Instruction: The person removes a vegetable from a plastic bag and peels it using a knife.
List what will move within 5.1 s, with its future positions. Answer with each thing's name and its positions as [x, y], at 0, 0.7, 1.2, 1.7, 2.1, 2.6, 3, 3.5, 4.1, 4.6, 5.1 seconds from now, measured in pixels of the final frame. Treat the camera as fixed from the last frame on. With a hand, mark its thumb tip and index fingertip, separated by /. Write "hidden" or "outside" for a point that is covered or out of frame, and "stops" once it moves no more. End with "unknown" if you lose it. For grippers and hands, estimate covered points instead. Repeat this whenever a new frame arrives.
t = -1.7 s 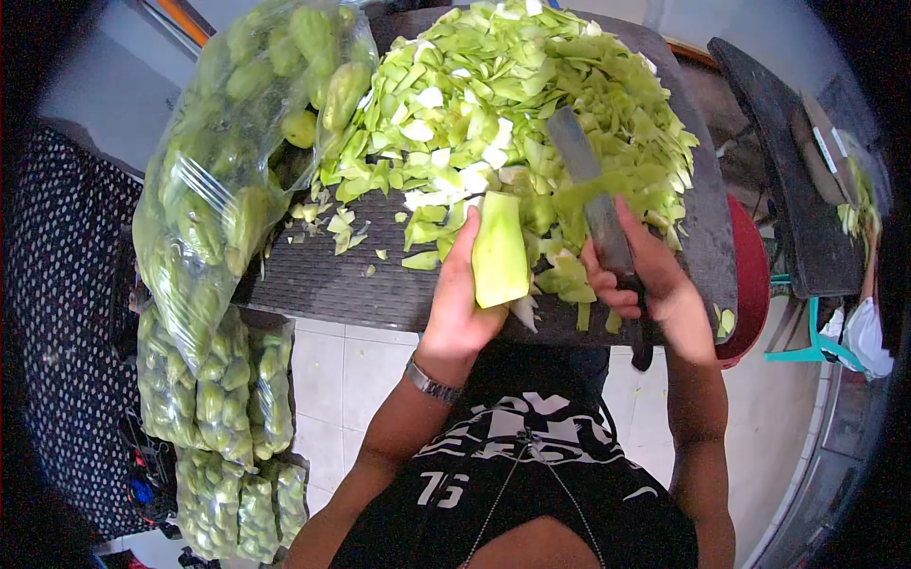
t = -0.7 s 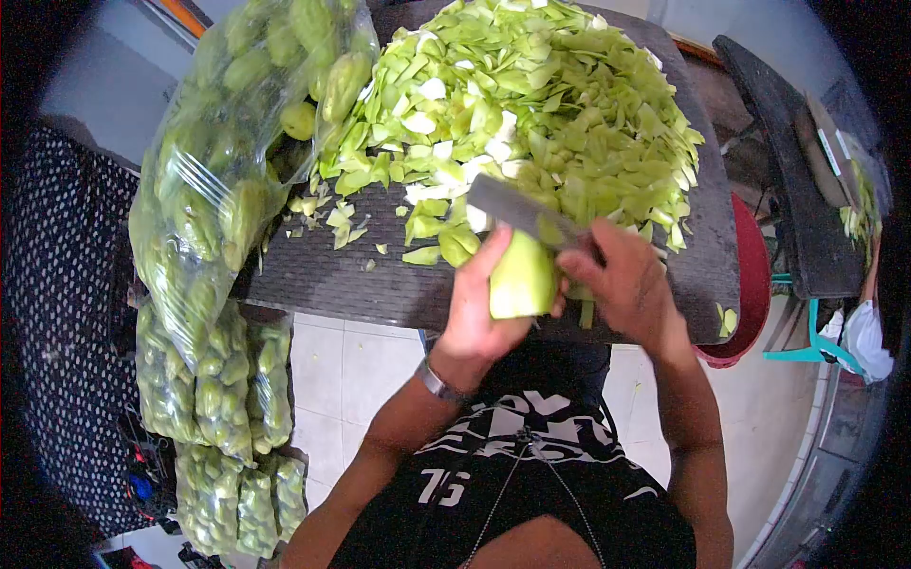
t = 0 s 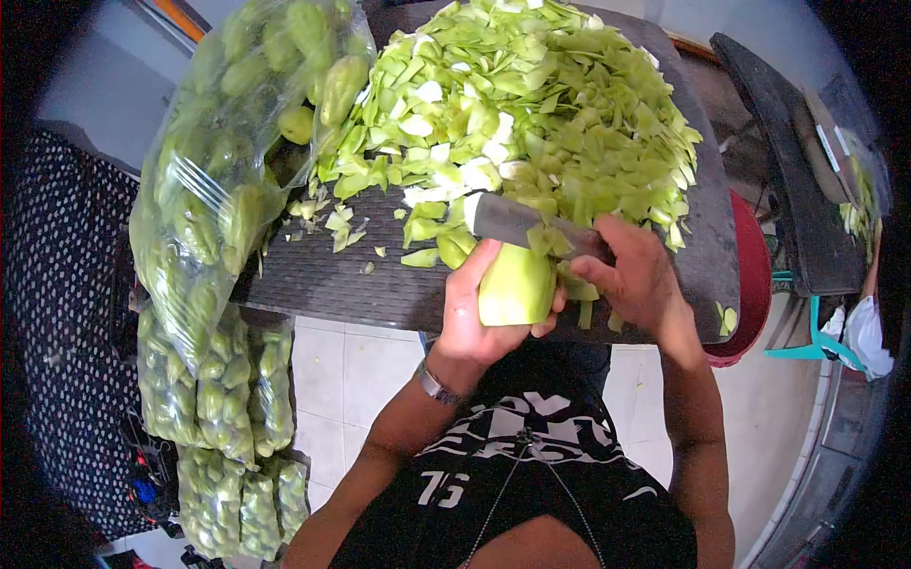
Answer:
peeled green chayote: [517, 283] [514, 249] [523, 274] [529, 270] [510, 255] [512, 278] [505, 255] [511, 243] [509, 238] [522, 236] [519, 253]
large knife with black handle: [564, 238] [543, 253] [566, 245] [556, 253] [598, 198] [549, 238] [581, 201] [537, 297] [547, 274] [533, 273] [555, 271]
left hand: [479, 226]/[539, 232] [512, 266]/[532, 227] [530, 315]/[549, 245] [535, 291]/[546, 246] [516, 259]/[520, 227] [526, 286]/[532, 244] [469, 216]/[524, 221] [477, 211]/[525, 211] [472, 206]/[511, 200] [488, 210]/[522, 206] [481, 219]/[524, 220]
right hand: [564, 270]/[601, 250] [552, 277]/[581, 275] [569, 270]/[599, 240] [563, 274]/[594, 251] [613, 213]/[626, 234] [553, 256]/[586, 244] [598, 215]/[615, 239] [531, 333]/[571, 292] [549, 300]/[580, 265] [537, 299]/[569, 277] [558, 292]/[592, 267]

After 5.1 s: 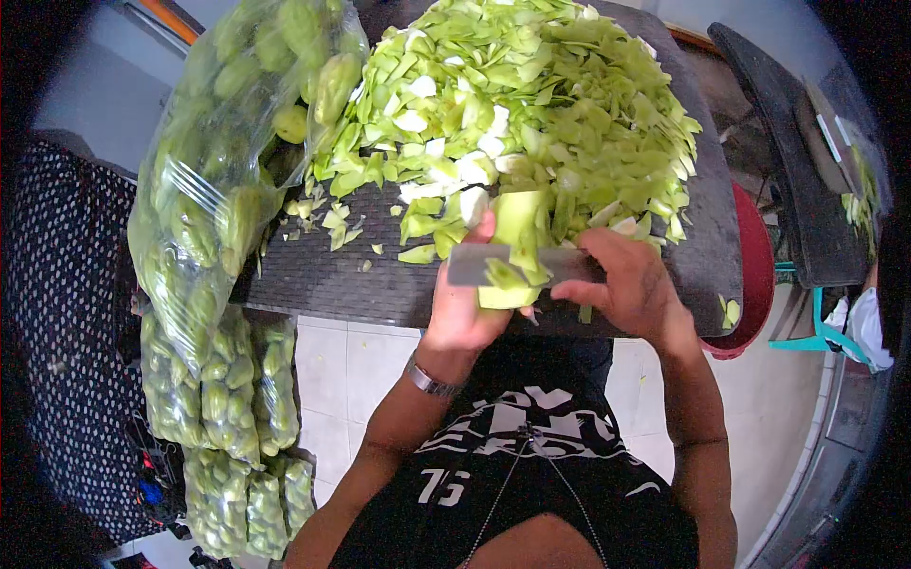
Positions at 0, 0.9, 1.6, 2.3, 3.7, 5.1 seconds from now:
peeled green chayote: [515, 248] [506, 234] [510, 234] [518, 238] [510, 281] [506, 283]
large knife with black handle: [552, 266] [527, 288] [531, 296] [539, 285] [578, 268] [574, 261]
left hand: [476, 215]/[520, 214] [481, 211]/[525, 215] [479, 215]/[517, 213] [480, 213]/[529, 211] [474, 232]/[527, 240] [480, 239]/[527, 241]
right hand: [556, 287]/[591, 261] [528, 319]/[570, 281] [544, 304]/[577, 264] [549, 310]/[586, 273] [583, 297]/[619, 266] [577, 283]/[618, 270]

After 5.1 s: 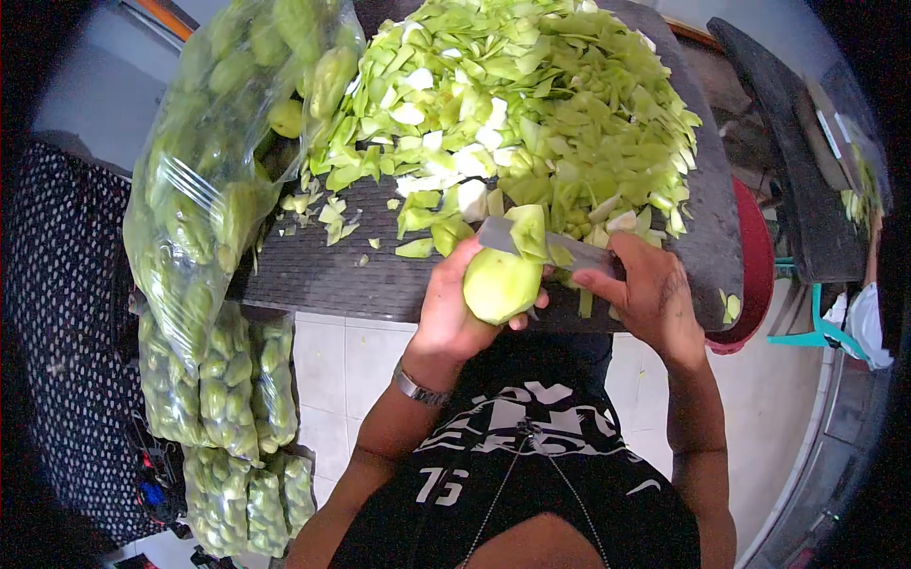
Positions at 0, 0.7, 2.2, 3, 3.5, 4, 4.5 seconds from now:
peeled green chayote: [505, 277] [483, 242] [475, 242] [509, 264] [532, 245] [508, 244] [516, 232]
large knife with black handle: [574, 255] [576, 218] [591, 239] [606, 208] [602, 210] [538, 249] [529, 291]
left hand: [479, 232]/[526, 234] [451, 206]/[488, 203] [393, 206]/[461, 210] [481, 210]/[533, 220] [461, 203]/[519, 196] [478, 200]/[532, 192] [489, 193]/[527, 189]
right hand: [578, 276]/[618, 263] [581, 253]/[606, 257] [576, 262]/[577, 257] [593, 228]/[581, 229] [577, 233]/[575, 220] [546, 294]/[566, 197] [528, 323]/[559, 210]

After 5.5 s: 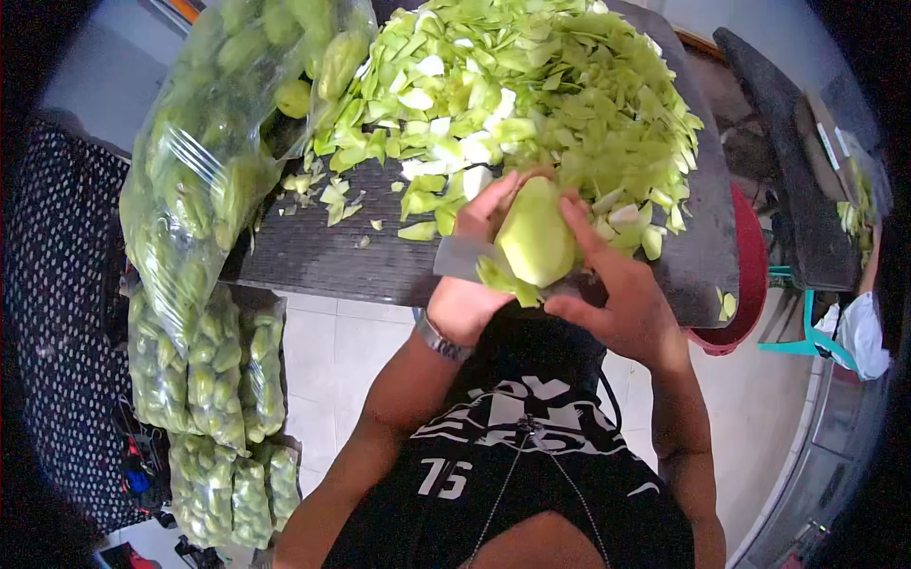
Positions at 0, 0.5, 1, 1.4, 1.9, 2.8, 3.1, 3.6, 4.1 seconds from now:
peeled green chayote: [535, 233] [532, 247] [530, 237] [523, 241] [530, 228] [497, 193] [503, 174] [507, 189] [504, 196]
large knife with black handle: [541, 277] [542, 285] [542, 261] [534, 264] [537, 246] [513, 222] [519, 212] [524, 223] [520, 221]
left hand: [514, 175]/[550, 170] [502, 171]/[526, 187] [477, 172]/[509, 182] [482, 163]/[505, 186] [444, 161]/[506, 169] [524, 177]/[481, 142] [550, 180]/[529, 158] [528, 201]/[518, 152] [407, 162]/[489, 142]
right hand: [548, 307]/[571, 201] [549, 316]/[559, 219] [555, 293]/[568, 212] [547, 295]/[577, 282] [565, 271]/[561, 258] [539, 265]/[580, 244] [548, 256]/[587, 243] [556, 262]/[599, 246] [551, 257]/[580, 250]

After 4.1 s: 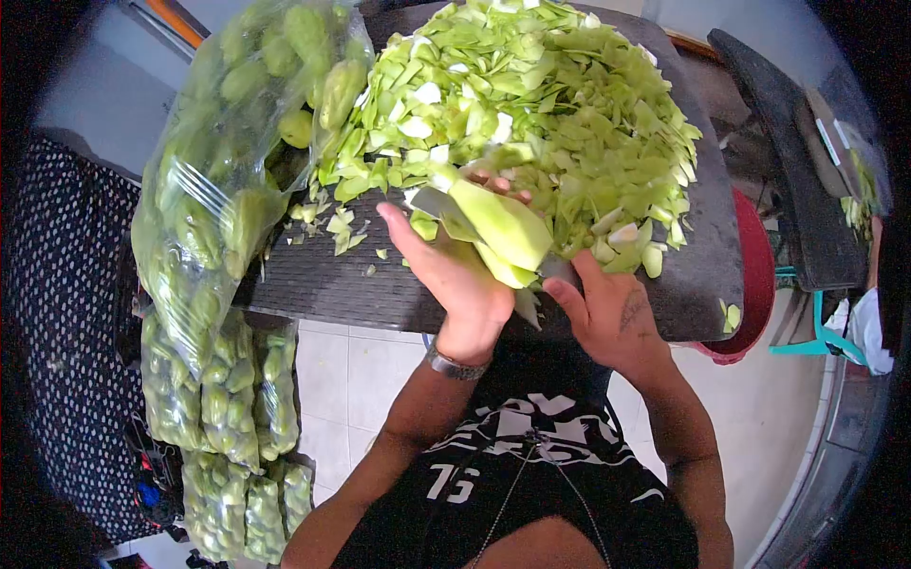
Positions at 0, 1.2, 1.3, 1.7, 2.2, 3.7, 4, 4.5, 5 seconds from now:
peeled green chayote: [500, 228] [488, 201] [487, 200] [477, 192] [489, 210] [498, 232] [506, 229] [498, 244] [518, 250]
large knife with black handle: [518, 249] [500, 224] [500, 224] [490, 219] [517, 225] [509, 236] [507, 229] [505, 245] [534, 174]
left hand: [404, 199]/[483, 175] [483, 169]/[485, 161] [481, 168]/[484, 158] [478, 164]/[468, 153] [431, 203]/[495, 160] [461, 251]/[503, 188] [472, 245]/[501, 177] [474, 261]/[506, 198] [511, 203]/[537, 200]
right hand: [549, 283]/[579, 273] [516, 263]/[567, 247] [515, 260]/[565, 245] [505, 264]/[562, 247] [542, 264]/[593, 230] [535, 269]/[540, 177] [531, 266]/[555, 176] [550, 271]/[540, 189] [555, 211]/[570, 173]

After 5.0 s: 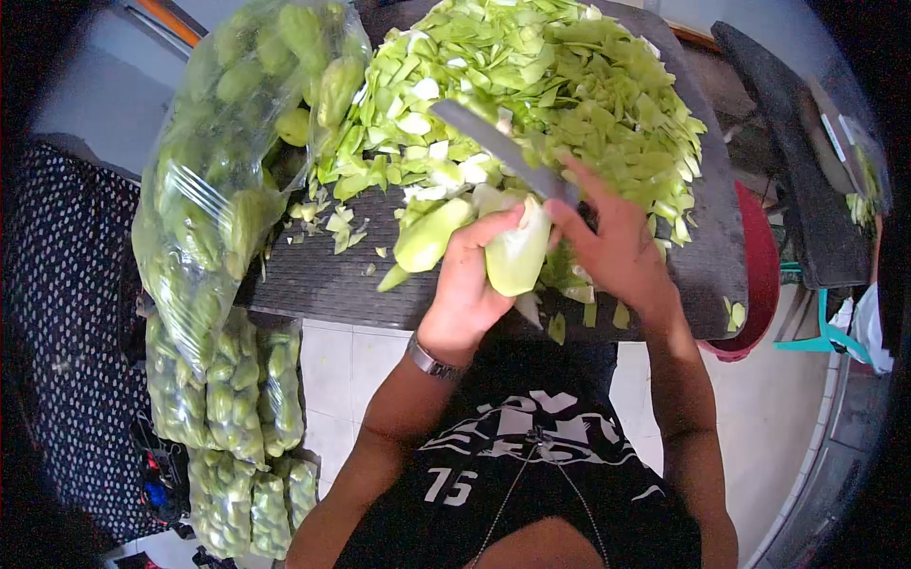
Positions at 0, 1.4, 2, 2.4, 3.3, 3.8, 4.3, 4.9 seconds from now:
peeled green chayote: [518, 249] [520, 284] [515, 235] [488, 207] [492, 185] [507, 184] stops
large knife with black handle: [534, 171] [614, 205] [574, 206] [604, 222] [587, 284] [592, 281] [587, 282] [580, 280]
left hand: [510, 201]/[537, 198] [550, 302]/[549, 255] [523, 226]/[507, 194] [444, 165]/[500, 160] [437, 140]/[497, 148] [453, 139]/[505, 142] [457, 133]/[509, 135] [445, 141]/[498, 137]
right hand: [556, 210]/[571, 169] [643, 237]/[649, 236] [557, 246]/[564, 270] [610, 256]/[612, 211] [601, 322]/[604, 258] [600, 317]/[604, 252] [593, 321]/[600, 253] [593, 314]/[593, 248]

